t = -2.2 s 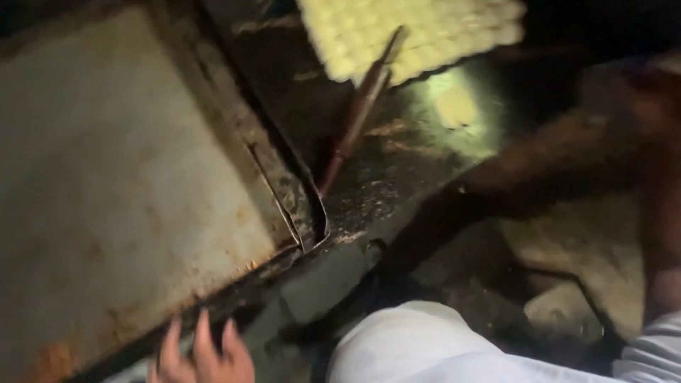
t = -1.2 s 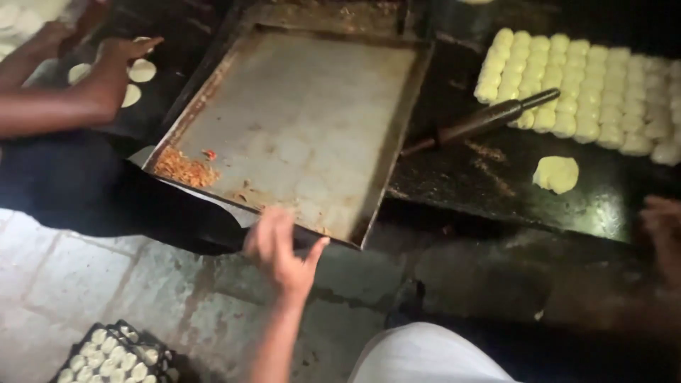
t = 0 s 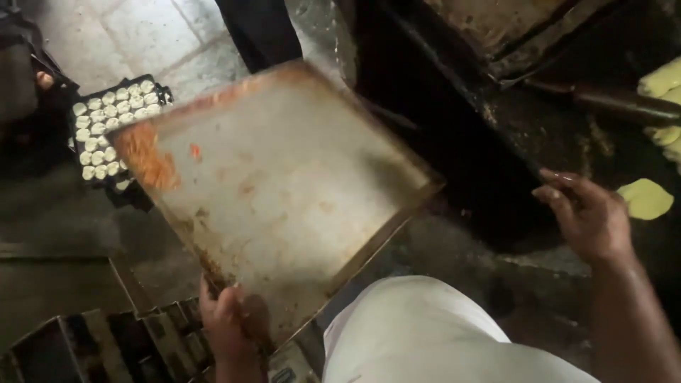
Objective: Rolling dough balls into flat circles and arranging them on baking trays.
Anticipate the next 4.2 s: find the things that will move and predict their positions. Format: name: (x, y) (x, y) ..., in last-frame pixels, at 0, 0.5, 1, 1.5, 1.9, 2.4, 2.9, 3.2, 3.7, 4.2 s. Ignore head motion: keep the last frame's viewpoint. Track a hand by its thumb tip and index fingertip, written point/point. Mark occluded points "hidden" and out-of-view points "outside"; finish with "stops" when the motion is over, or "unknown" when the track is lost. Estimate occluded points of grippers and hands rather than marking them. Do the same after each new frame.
metal baking tray: (277, 197) (267, 244) (310, 212) (345, 186) (345, 186) (298, 180) (231, 210) (57, 267) (108, 290) (61, 280)
left hand: (233, 283)/(224, 260) (253, 303)/(233, 297) (296, 254)/(284, 241) (322, 221)/(314, 208) (313, 224)/(298, 212) (282, 233)/(272, 218) (224, 278)/(207, 254) (145, 284)/(120, 280) (131, 316)/(102, 316) (137, 324)/(92, 315)

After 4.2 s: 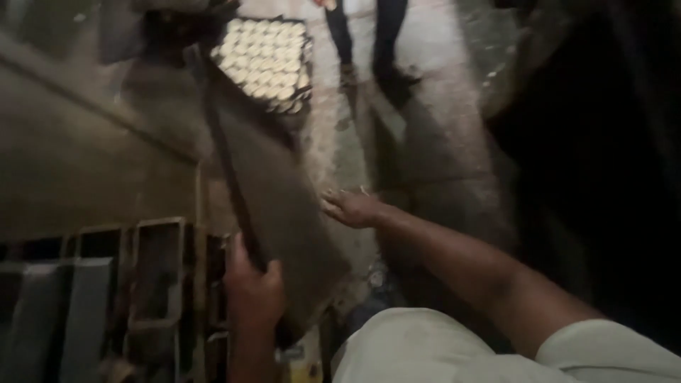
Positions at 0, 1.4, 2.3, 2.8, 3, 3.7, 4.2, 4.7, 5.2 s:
metal baking tray: (271, 197) outside outside outside stops
left hand: (275, 261)/(239, 235) outside outside (636, 147)/(663, 106) (636, 197)/(652, 192) outside outside outside outside
right hand: (330, 206)/(326, 190) outside outside outside outside outside outside outside outside

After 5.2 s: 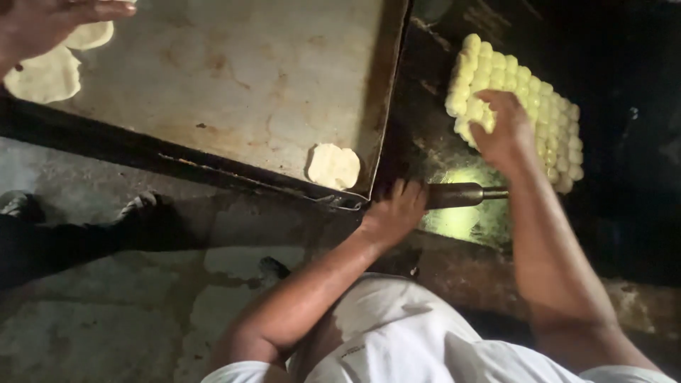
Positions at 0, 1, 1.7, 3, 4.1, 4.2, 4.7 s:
wooden rolling pin: (442, 196) (464, 202) (504, 239) (476, 235) (521, 218) (503, 239) (467, 243)
dough piece: hidden (516, 228) (502, 219) (361, 145) stops
dough piece: hidden hidden hidden (514, 145) (570, 237) (570, 237) (495, 228)
left hand: (413, 206)/(420, 185) (445, 220)/(432, 192) (464, 249)/(479, 217) (461, 253)/(468, 221) (499, 216)/(483, 186) (483, 243)/(480, 207) (446, 259)/(450, 228)
right hand: (475, 125)/(479, 99) (518, 252)/(518, 230) (515, 219)/(519, 202) (503, 155)/(507, 138) (567, 226)/(566, 223) (549, 241)/(547, 233) (496, 217)/(495, 206)

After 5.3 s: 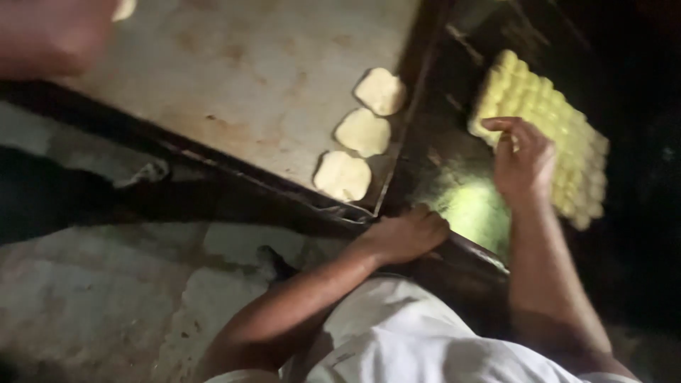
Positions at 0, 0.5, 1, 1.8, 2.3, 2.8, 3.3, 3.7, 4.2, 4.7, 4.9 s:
wooden rolling pin: (449, 239) (469, 209) (468, 193) (459, 246) (442, 239) (443, 225) (457, 183) (499, 224) (469, 241) (422, 234) (417, 242)
dough piece: hidden (554, 197) (506, 233) (487, 228) (395, 36) (382, 30) stops
dough piece: hidden hidden hidden hidden hidden (508, 158) (512, 224) (512, 228) (497, 220) (420, 1) outside
left hand: (430, 242)/(442, 227) (450, 225)/(445, 190) (454, 216)/(444, 182) (430, 248)/(451, 220) (413, 231)/(432, 215) (411, 229)/(424, 200) (436, 201)/(433, 168) (482, 220)/(485, 190) (433, 244)/(458, 216) (382, 226)/(402, 211) (382, 234)/(399, 218)
right hand: (507, 137)/(489, 129) (551, 200)/(567, 183) (509, 268)/(524, 242) (501, 222)/(504, 215) (427, 52)/(418, 48) (509, 165)/(508, 146) (503, 249)/(523, 212) (560, 235)/(557, 233) (507, 220)/(515, 206) (437, 15)/(435, 6) (425, 23)/(416, 8)

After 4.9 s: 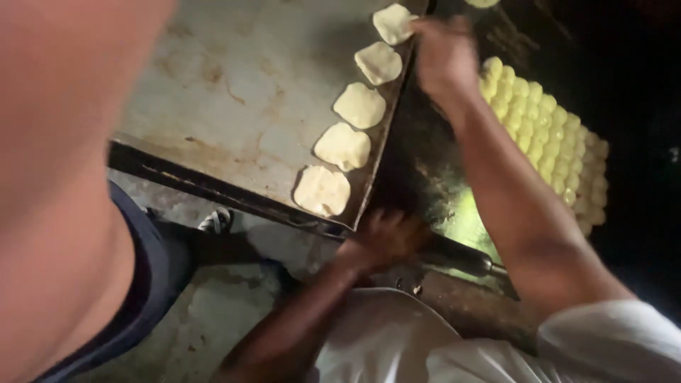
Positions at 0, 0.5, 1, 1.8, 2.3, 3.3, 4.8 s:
wooden rolling pin: (447, 253) (479, 250) (468, 186) (508, 242) (491, 239) (488, 238) (501, 199)
dough piece: hidden (568, 187) (536, 227) (516, 222) (509, 173) outside hidden
dough piece: hidden hidden (574, 176) (574, 176) hidden hidden (519, 244)
left hand: (410, 246)/(428, 230) (436, 249)/(455, 218) (443, 205)/(439, 173) (484, 246)/(507, 215) (454, 249)/(469, 220) (448, 236)/(468, 219) (475, 217)/(474, 189)
right hand: (447, 36)/(436, 21) (569, 198)/(574, 181) (530, 250)/(542, 216) (554, 241)/(549, 229) (532, 163)/(534, 146) outside (512, 278)/(535, 240)

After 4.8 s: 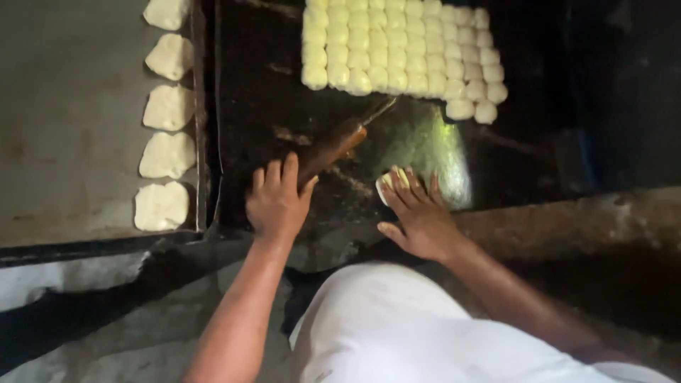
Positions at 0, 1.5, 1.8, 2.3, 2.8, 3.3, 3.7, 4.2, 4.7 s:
wooden rolling pin: (332, 149) hidden (362, 200) (377, 176) (378, 139) (416, 175) (399, 213) (384, 211) (368, 210)
dough piece: (393, 184) (132, 178) (149, 194) stops
dough piece: (460, 109) (460, 109) (477, 104) (506, 97) (437, 169) (430, 159) (429, 177) (181, 132) (163, 140)
left hand: (316, 177)/(294, 151) (331, 202)/(335, 178) (334, 211)/(339, 195) (348, 197)/(338, 162) (358, 177)/(340, 148) (395, 182)/(385, 146) (366, 220)/(377, 187) (354, 219)/(359, 193) (339, 228)/(345, 197)
right hand: (382, 222)/(385, 176) (163, 182)/(139, 170) (253, 94)/(248, 105) (506, 112)/(499, 86) (434, 204)/(430, 175) (497, 145)/(493, 141) (440, 169)/(441, 158) (214, 136)/(205, 128) (457, 128)/(444, 116)

